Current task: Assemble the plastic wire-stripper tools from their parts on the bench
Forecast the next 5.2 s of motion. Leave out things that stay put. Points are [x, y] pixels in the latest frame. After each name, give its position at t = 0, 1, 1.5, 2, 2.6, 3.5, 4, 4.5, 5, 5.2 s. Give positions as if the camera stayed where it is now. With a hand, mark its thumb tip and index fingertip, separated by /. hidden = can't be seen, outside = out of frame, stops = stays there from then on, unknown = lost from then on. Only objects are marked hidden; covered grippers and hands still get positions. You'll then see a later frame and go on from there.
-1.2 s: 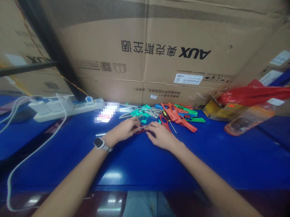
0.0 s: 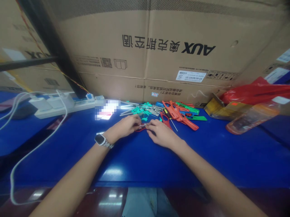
thin metal tube: [101, 133] hidden hidden [102, 131] [104, 130] [105, 129] [106, 129] [107, 126] [116, 121] [116, 121]

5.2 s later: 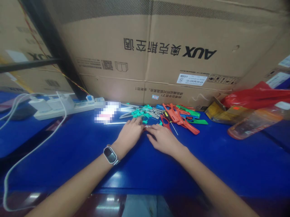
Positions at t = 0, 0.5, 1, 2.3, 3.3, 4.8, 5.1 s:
red tool body half with inner mechanism: [145, 128] [147, 128] [143, 128] [136, 129] [140, 128] [150, 129] [150, 129]
thin metal tube: [115, 123] [117, 124] [109, 124] [126, 126] hidden [113, 124] [113, 124]
orange plastic handle shell: [174, 115] [174, 115] [174, 115] [174, 115] [174, 115] [156, 117] [153, 118]
left hand: [142, 129]/[142, 129] [142, 130]/[142, 133] [139, 125]/[141, 121] [123, 127]/[127, 127] [131, 125]/[133, 121] [149, 111]/[146, 109] [147, 111]/[144, 111]
right hand: [148, 135]/[145, 131] [146, 138]/[149, 124] [146, 139]/[148, 124] [138, 131]/[137, 126] [144, 125]/[142, 122] [160, 121]/[160, 123] [155, 124]/[156, 120]

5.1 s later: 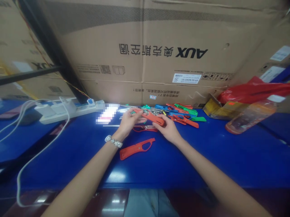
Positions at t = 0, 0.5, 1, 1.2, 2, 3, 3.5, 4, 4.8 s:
red plastic cover half: [166, 128] [166, 128] [167, 124] [165, 128] [170, 128] [165, 121] [148, 122] [143, 126] [144, 128]
orange plastic handle shell: [137, 148] [137, 148] [137, 148] [146, 143] [174, 113] [183, 133] stops
orange plastic handle shell: [150, 117] [169, 110] [180, 109] stops
left hand: [145, 111]/[142, 111] [152, 112]/[151, 111] [159, 123]/[156, 124] [152, 146]/[148, 139] [174, 104]/[170, 103] [145, 114]/[145, 115] [138, 117]/[139, 115] [130, 116]/[131, 117] [135, 130]/[138, 125]
right hand: [153, 123]/[154, 119] [168, 114]/[171, 114] [164, 127]/[170, 124] [158, 132]/[160, 130] [173, 124]/[171, 123] [165, 122]/[168, 126] [146, 127]/[144, 118] [143, 130]/[143, 125] [143, 132]/[142, 126]

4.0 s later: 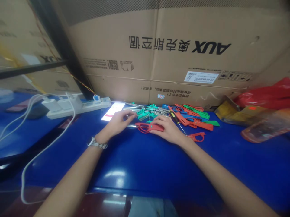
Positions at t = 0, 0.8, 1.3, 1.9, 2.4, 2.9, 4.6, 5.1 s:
red tool body half with inner mechanism: [146, 129] [148, 130] [151, 131] [150, 131] [151, 131] [154, 123] [142, 139] [144, 138]
thin metal tube: [130, 125] [122, 124] [116, 124] [119, 124] [119, 121] [133, 98] [161, 111] [165, 119]
red plastic cover half: [150, 127] [151, 129] [153, 129] [152, 130] [151, 130] [154, 123] [142, 138] [144, 137]
black and yellow screwdriver: [175, 119] [175, 119] [175, 119] [175, 119] [175, 119] [175, 119] [178, 109] [186, 107]
left hand: [137, 115]/[137, 117] [141, 130]/[145, 126] [148, 134]/[148, 127] [148, 135]/[147, 128] [146, 129]/[148, 128] [141, 113]/[135, 102] [152, 127]/[146, 134] [155, 128]/[148, 134]
right hand: [150, 131]/[150, 126] [149, 133]/[148, 126] [153, 131]/[152, 127] [154, 135]/[154, 129] [154, 137]/[158, 132] [150, 129]/[160, 128] [172, 111]/[174, 111] [178, 108]/[181, 110]

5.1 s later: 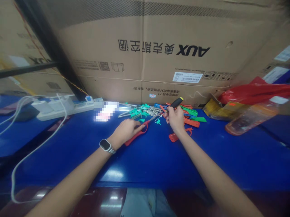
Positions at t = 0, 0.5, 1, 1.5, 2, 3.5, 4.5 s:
red tool body half with inner mechanism: [135, 135] [138, 128] [134, 129] [135, 128] [134, 129] [133, 129] [132, 130]
red plastic cover half: [135, 134] [138, 128] [134, 128] [135, 128] [134, 128] [133, 128] [132, 129]
black and yellow screwdriver: [174, 105] [158, 108] [144, 106] [150, 108] [145, 107] [130, 108] [130, 110]
left hand: [145, 126]/[139, 132] [140, 112]/[138, 119] [133, 137]/[127, 132] [131, 128]/[130, 126] [130, 127]/[130, 129] [131, 134]/[127, 131] [131, 134]/[128, 131]
right hand: [166, 106]/[169, 108] [151, 110]/[154, 111] [137, 110]/[140, 111] [141, 108]/[144, 111] [136, 112]/[140, 112] [123, 116]/[127, 115] [121, 116]/[127, 115]

